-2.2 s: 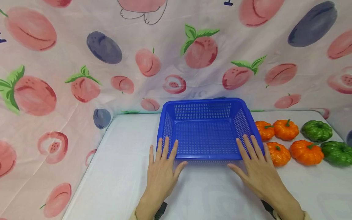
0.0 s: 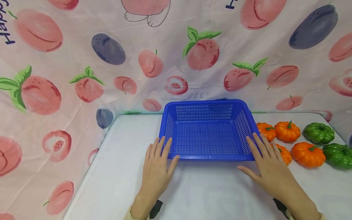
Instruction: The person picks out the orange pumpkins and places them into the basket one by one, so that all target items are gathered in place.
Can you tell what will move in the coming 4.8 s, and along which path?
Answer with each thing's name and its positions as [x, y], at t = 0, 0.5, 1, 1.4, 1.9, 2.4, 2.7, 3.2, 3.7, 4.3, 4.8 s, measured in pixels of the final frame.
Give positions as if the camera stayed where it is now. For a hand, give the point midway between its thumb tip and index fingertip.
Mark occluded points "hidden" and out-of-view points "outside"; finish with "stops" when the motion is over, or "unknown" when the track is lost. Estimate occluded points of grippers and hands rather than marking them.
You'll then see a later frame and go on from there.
small orange pumpkin: [284, 155] [284, 155] [284, 155] [284, 155] [284, 155] [284, 155] [284, 155] [284, 155] [284, 155] [273, 155] [276, 154]
left hand: [176, 147] [170, 145] [167, 143] [165, 141] [165, 140] stops
right hand: [243, 152] [247, 152] [253, 152] [257, 152] [263, 151] [266, 151] [267, 151] [269, 153] stops

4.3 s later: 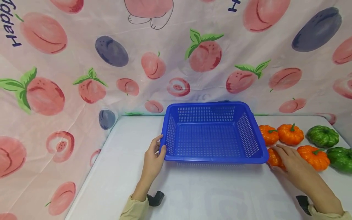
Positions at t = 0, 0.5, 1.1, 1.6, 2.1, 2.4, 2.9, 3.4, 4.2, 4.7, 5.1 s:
small orange pumpkin: [276, 158] [279, 157] [282, 152] [290, 146] [295, 143] [298, 141] [295, 136] [276, 132] [260, 130] [252, 127] [246, 125]
right hand: [271, 158] [272, 157] [274, 153] [275, 147] [274, 142] [273, 140] [265, 135] [256, 131] [244, 126] [239, 124] [235, 122]

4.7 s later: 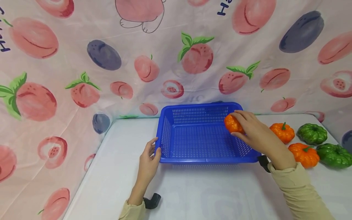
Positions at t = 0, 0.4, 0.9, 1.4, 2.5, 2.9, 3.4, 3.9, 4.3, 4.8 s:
small orange pumpkin: [235, 123] [231, 122] [227, 121] [224, 120] [218, 120] [217, 123] [217, 125] [219, 128] [219, 129] [219, 132]
right hand: [232, 124] [228, 122] [224, 121] [221, 120] [215, 121] [214, 122] [214, 125] [215, 127] stops

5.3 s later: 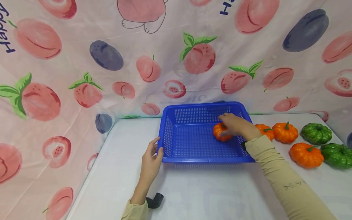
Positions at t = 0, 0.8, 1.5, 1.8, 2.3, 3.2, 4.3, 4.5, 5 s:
right hand: [219, 127] [224, 124] [232, 122] [237, 121] [244, 122] [252, 123] [258, 124] [258, 125] [258, 129]

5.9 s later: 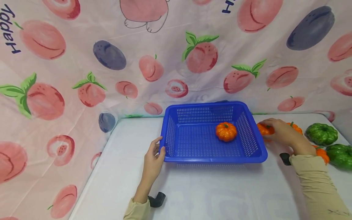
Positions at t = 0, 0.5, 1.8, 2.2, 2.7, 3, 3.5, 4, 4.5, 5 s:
small orange pumpkin: [266, 130] [267, 127] [266, 118] [263, 115] [252, 114] [246, 114] [237, 115] [226, 116] [218, 119] [212, 121]
right hand: [261, 130] [262, 128] [262, 118] [259, 115] [249, 114] [242, 114] [234, 115] [224, 117] [216, 119] [210, 121]

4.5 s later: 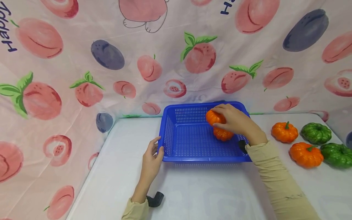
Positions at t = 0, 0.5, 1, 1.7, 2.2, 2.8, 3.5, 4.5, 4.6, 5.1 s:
small orange pumpkin: [216, 119] [210, 121] [207, 123] [203, 126] [202, 128] [202, 129] [203, 132] stops
right hand: [214, 118] [208, 121] [205, 123] [201, 126] [199, 127] [199, 129] [200, 129] [203, 127] [204, 126] [211, 124]

